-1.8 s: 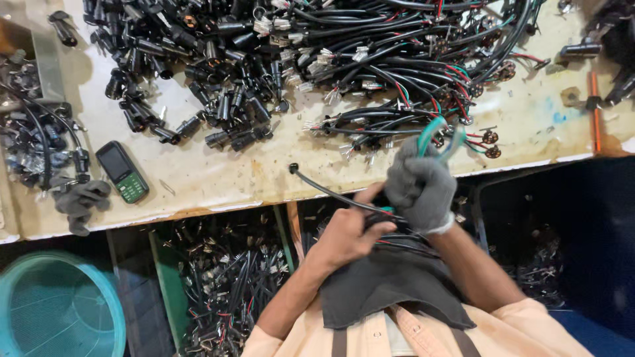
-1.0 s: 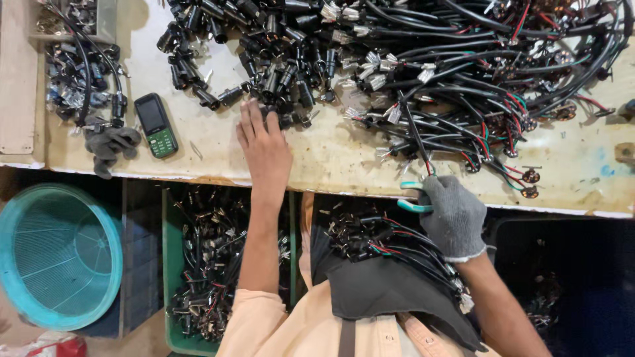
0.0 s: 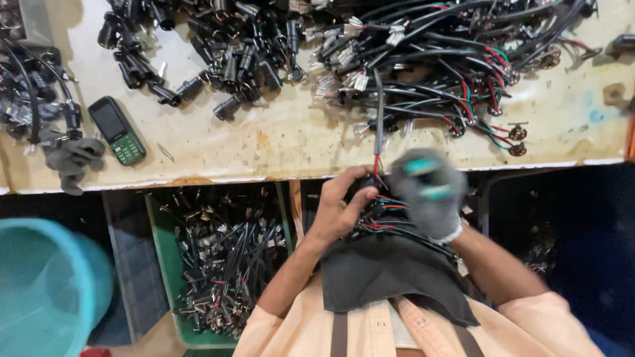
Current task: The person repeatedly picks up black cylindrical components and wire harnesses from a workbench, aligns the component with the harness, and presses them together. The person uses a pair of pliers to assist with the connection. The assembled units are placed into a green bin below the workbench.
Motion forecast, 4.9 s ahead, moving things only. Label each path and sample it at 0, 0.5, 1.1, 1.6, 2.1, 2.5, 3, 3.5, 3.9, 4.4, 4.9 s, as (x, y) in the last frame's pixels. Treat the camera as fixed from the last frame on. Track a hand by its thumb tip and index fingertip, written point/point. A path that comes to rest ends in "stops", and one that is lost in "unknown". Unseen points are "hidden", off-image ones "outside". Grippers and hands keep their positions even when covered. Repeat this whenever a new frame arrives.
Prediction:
teal-handled pliers: (427, 179) (468, 110) (459, 119) (418, 159) (441, 163) (396, 195) (407, 186) (514, 176) (444, 118) (414, 79) (412, 162)
black wire harness: (380, 119) (376, 137) hidden hidden hidden hidden hidden hidden hidden hidden hidden
black wire harness: hidden hidden hidden (403, 113) (398, 128) (368, 132) (368, 130) (363, 132) (366, 136) (440, 242) hidden
black lock cylinder: hidden hidden hidden hidden (349, 169) (360, 183) (372, 191) (369, 190) (370, 196) hidden hidden
left hand: (375, 191)/(374, 173) (385, 216)/(387, 180) (366, 217)/(361, 197) (287, 76)/(264, 68) (349, 172)/(356, 151) (376, 190)/(374, 165) (389, 201)/(387, 178) (383, 196)/(388, 183) (385, 201)/(382, 180) (379, 223)/(390, 192) (309, 77)/(295, 66)
right hand: (408, 172)/(411, 168) (419, 117)/(429, 117) (446, 123)/(471, 110) (424, 166)/(433, 155) (417, 175)/(410, 170) (385, 189)/(381, 177) (396, 186)/(394, 180) (446, 177)/(448, 168) (421, 144)/(418, 142) (400, 85)/(409, 65) (428, 148)/(435, 146)

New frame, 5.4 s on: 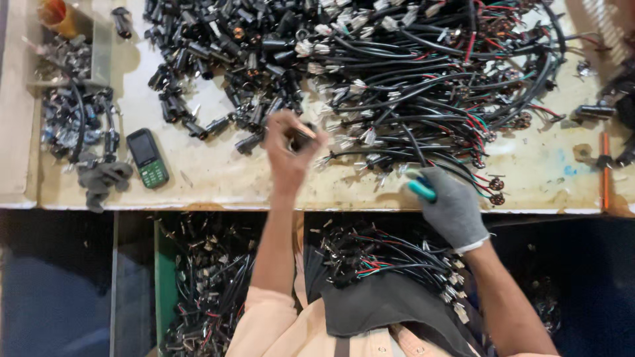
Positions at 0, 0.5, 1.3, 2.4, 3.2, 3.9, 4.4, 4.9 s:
teal-handled pliers: (420, 184) (401, 248) (454, 179) (430, 182) (418, 223) (486, 178) (478, 192) (414, 202)
black wire harness: (415, 145) (391, 166) (386, 167) hidden hidden hidden hidden hidden
black wire harness: hidden hidden hidden (381, 150) (337, 179) (354, 250) (318, 217) hidden
black lock cylinder: (300, 137) (372, 222) (368, 231) hidden hidden hidden hidden hidden
black lock cylinder: hidden hidden hidden (263, 165) (367, 230) (372, 240) (376, 247) hidden
left hand: (325, 134)/(304, 124) (388, 226)/(393, 212) (381, 237)/(382, 214) (284, 175)/(265, 160) (378, 239)/(377, 220) (395, 266)/(398, 217) (390, 253)/(381, 215) (316, 192)/(310, 171)
right hand: (420, 189)/(421, 172) (394, 255)/(389, 224) (420, 196)/(425, 197) (431, 188)/(430, 165) (401, 217)/(402, 213) (453, 186)/(456, 188) (446, 208)/(447, 211) (420, 206)/(421, 189)

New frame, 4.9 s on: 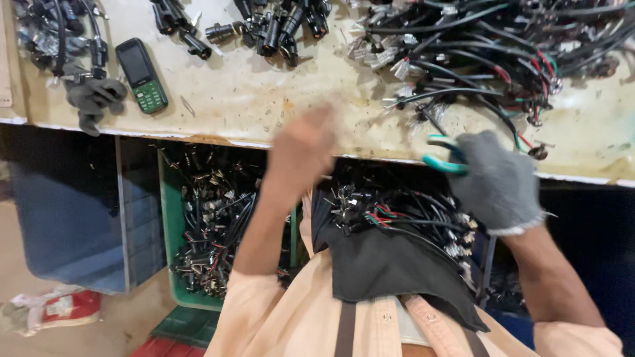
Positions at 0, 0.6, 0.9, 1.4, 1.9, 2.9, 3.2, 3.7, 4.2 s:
teal-handled pliers: (444, 155) (526, 161) (506, 175) (519, 141) (541, 187) (473, 174) (480, 143) (449, 188) (514, 134)
black wire harness: hidden (471, 120) (463, 118) (459, 109) (366, 133) hidden hidden hidden hidden
black wire harness: hidden hidden hidden hidden hidden (446, 105) (438, 103) (360, 158) (372, 177)
black lock cylinder: hidden (300, 72) (295, 66) (402, 168) (396, 184) hidden hidden hidden hidden
black lock cylinder: hidden hidden hidden (366, 89) (366, 89) (327, 103) (412, 193) (398, 182) hidden
left hand: (333, 133)/(328, 107) (299, 86)/(290, 68) (314, 69)/(302, 49) (403, 179)/(417, 158) (413, 198)/(416, 172) (353, 118)/(331, 93) (403, 187)/(413, 172) (410, 188)/(416, 176) (413, 226)/(431, 180)
right hand: (450, 160)/(456, 140) (528, 162)/(536, 152) (496, 165)/(511, 157) (480, 158)/(489, 139) (481, 180)/(483, 179) (479, 168)/(491, 163) (476, 151)/(485, 134) (435, 179)/(439, 177) (475, 156)/(477, 143)

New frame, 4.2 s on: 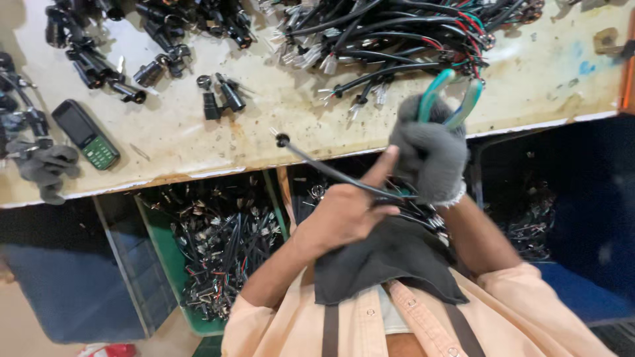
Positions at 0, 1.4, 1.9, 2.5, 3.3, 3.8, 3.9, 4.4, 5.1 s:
teal-handled pliers: (449, 101) (372, 213) (481, 145) (458, 81) (440, 181) (510, 155) (489, 142) (378, 65) (400, 118)
black wire harness: hidden (325, 119) (301, 144) hidden hidden hidden hidden hidden hidden
black wire harness: hidden hidden hidden hidden (396, 105) (380, 107) (382, 102) (448, 226) hidden
black lock cylinder: (231, 95) (346, 174) (348, 189) hidden hidden hidden hidden hidden hidden
black lock cylinder: (210, 105) (210, 105) (210, 105) (210, 105) (358, 176) (361, 187) (358, 183) hidden hidden
left hand: (383, 211)/(389, 163) (363, 179)/(367, 160) (362, 195)/(357, 168) (254, 140)/(235, 111) (370, 189)/(373, 164) (374, 192)/(371, 164) (372, 193)/(369, 164) (375, 201)/(383, 174) (247, 58)/(248, 37)
right hand: (418, 131)/(416, 119) (378, 196)/(372, 182) (423, 155)/(421, 166) (462, 83)/(472, 81) (404, 166)/(403, 158) (442, 151)/(441, 166) (430, 153)/(433, 157) (367, 67)/(375, 50) (411, 118)/(412, 98)

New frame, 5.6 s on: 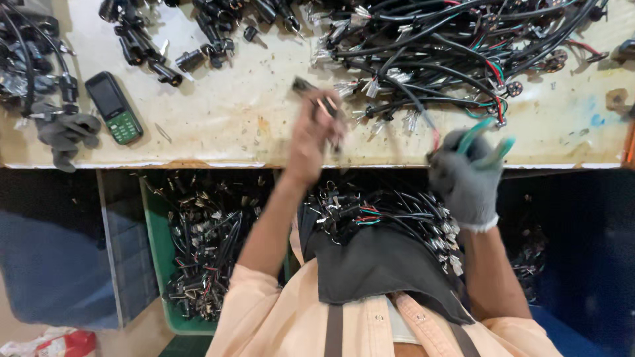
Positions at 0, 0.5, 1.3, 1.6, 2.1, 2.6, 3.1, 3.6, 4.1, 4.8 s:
teal-handled pliers: (484, 145) (422, 187) (492, 106) (456, 152) (443, 159) (447, 145) (479, 167) (404, 209) (440, 182) (503, 118)
black wire harness: (417, 104) (361, 118) hidden hidden hidden hidden hidden hidden hidden hidden
black wire harness: hidden hidden hidden (438, 99) (427, 106) (417, 99) (422, 107) (407, 120) (421, 117) (398, 136)
black lock cylinder: (325, 109) (375, 186) hidden hidden hidden hidden hidden hidden hidden hidden
black lock cylinder: (304, 88) (317, 113) (317, 113) (313, 115) (386, 176) (382, 180) (388, 181) (381, 189) (393, 192) (378, 207)
left hand: (335, 118)/(336, 96) (387, 192)/(386, 174) (356, 191)/(358, 159) (318, 125)/(309, 103) (388, 185)/(394, 170) (389, 187)/(395, 173) (393, 187)/(402, 175) (394, 192)/(397, 176) (397, 202)/(397, 180) (388, 226)/(400, 195)
right hand: (437, 162)/(435, 153) (410, 182)/(412, 173) (488, 114)/(508, 114) (467, 149)/(479, 143) (432, 156)/(459, 154) (444, 152)/(463, 151) (445, 160)/(456, 135) (393, 202)/(401, 168) (413, 181)/(413, 169) (448, 127)/(452, 121)

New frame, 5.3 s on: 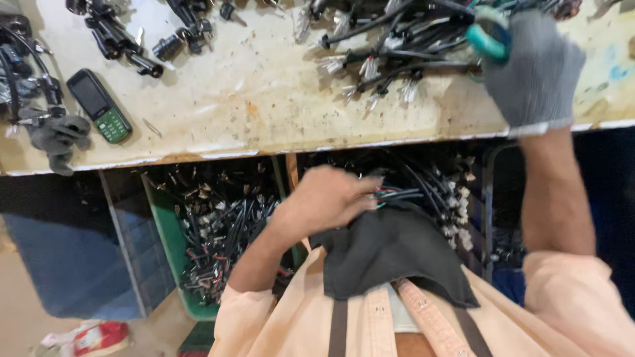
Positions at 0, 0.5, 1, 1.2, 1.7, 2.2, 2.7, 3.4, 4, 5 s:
teal-handled pliers: (488, 35) (430, 112) (415, 177) (423, 146) (483, 101) (459, 46) (436, 130) (466, 194) (536, 155) (490, 88)
black wire harness: hidden (411, 60) (390, 93) (382, 99) (383, 105) (430, 224) hidden hidden hidden hidden
black wire harness: hidden hidden hidden hidden hidden hidden (379, 85) (354, 117) (321, 152) hidden
black lock cylinder: hidden hidden (373, 161) (372, 164) (367, 179) hidden hidden hidden hidden hidden
black lock cylinder: hidden hidden hidden hidden hidden hidden hidden (387, 161) (376, 179) hidden
right hand: (486, 38)/(509, 36) (434, 122)/(444, 109) (402, 164)/(400, 141) (393, 158)/(390, 150) (430, 125)/(430, 124) (469, 50)/(468, 33) (437, 119)/(451, 108) (420, 183)/(426, 162) (467, 159)/(470, 167) (498, 80)/(506, 73)

